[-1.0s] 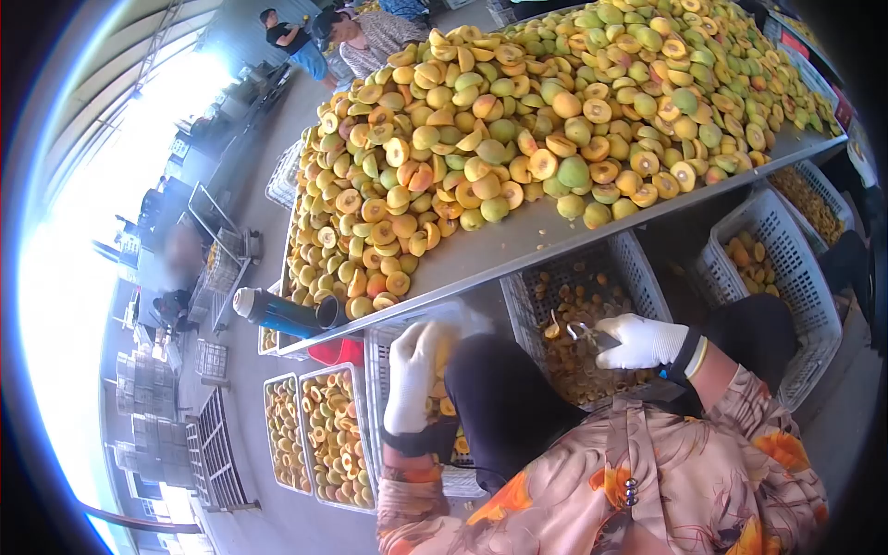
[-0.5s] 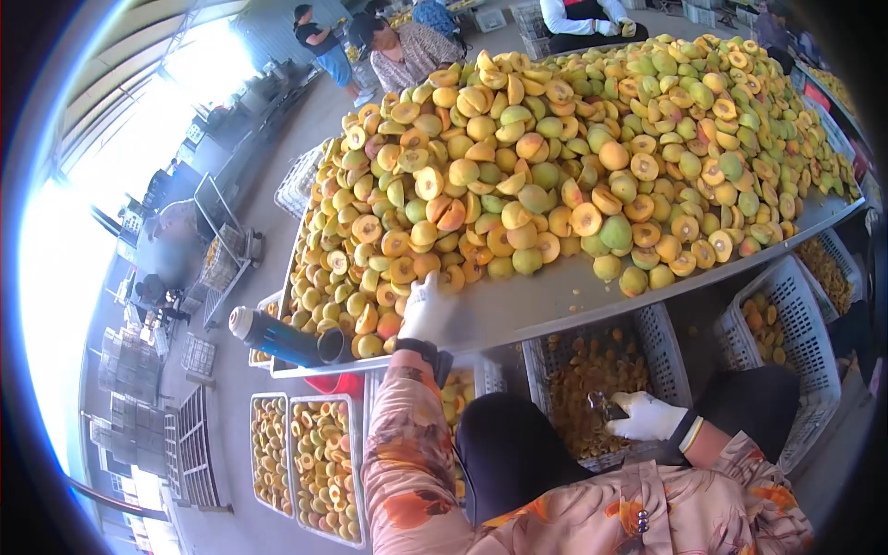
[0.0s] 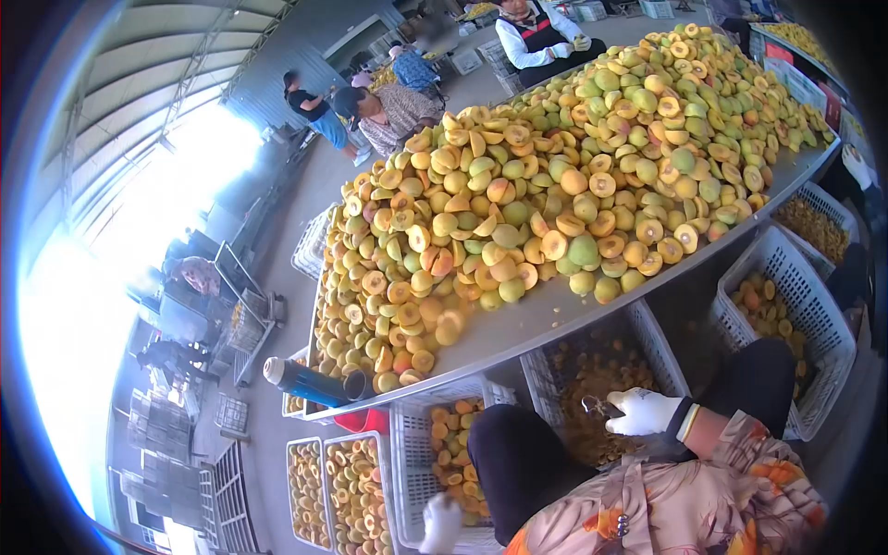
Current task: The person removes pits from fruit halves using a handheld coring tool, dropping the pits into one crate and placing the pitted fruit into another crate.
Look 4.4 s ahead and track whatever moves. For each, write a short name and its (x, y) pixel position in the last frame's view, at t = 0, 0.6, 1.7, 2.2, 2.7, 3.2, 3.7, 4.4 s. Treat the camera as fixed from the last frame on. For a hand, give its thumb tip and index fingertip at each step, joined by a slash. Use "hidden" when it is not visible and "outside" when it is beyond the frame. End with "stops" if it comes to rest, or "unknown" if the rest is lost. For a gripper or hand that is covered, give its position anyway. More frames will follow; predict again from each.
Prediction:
metal coring tool: (598, 407) (610, 439) (575, 443) (585, 431) (588, 428) (590, 430) (587, 435) (584, 432)
left hand: (459, 499)/(456, 498) (545, 513)/(540, 509) (538, 510)/(532, 508) outside outside outside outside outside
right hand: (610, 425)/(617, 413) (622, 453)/(619, 436) (594, 454)/(594, 440) (599, 450)/(600, 427) (599, 450)/(595, 426) (601, 449)/(597, 425) (600, 453)/(605, 435) (595, 448)/(601, 431)

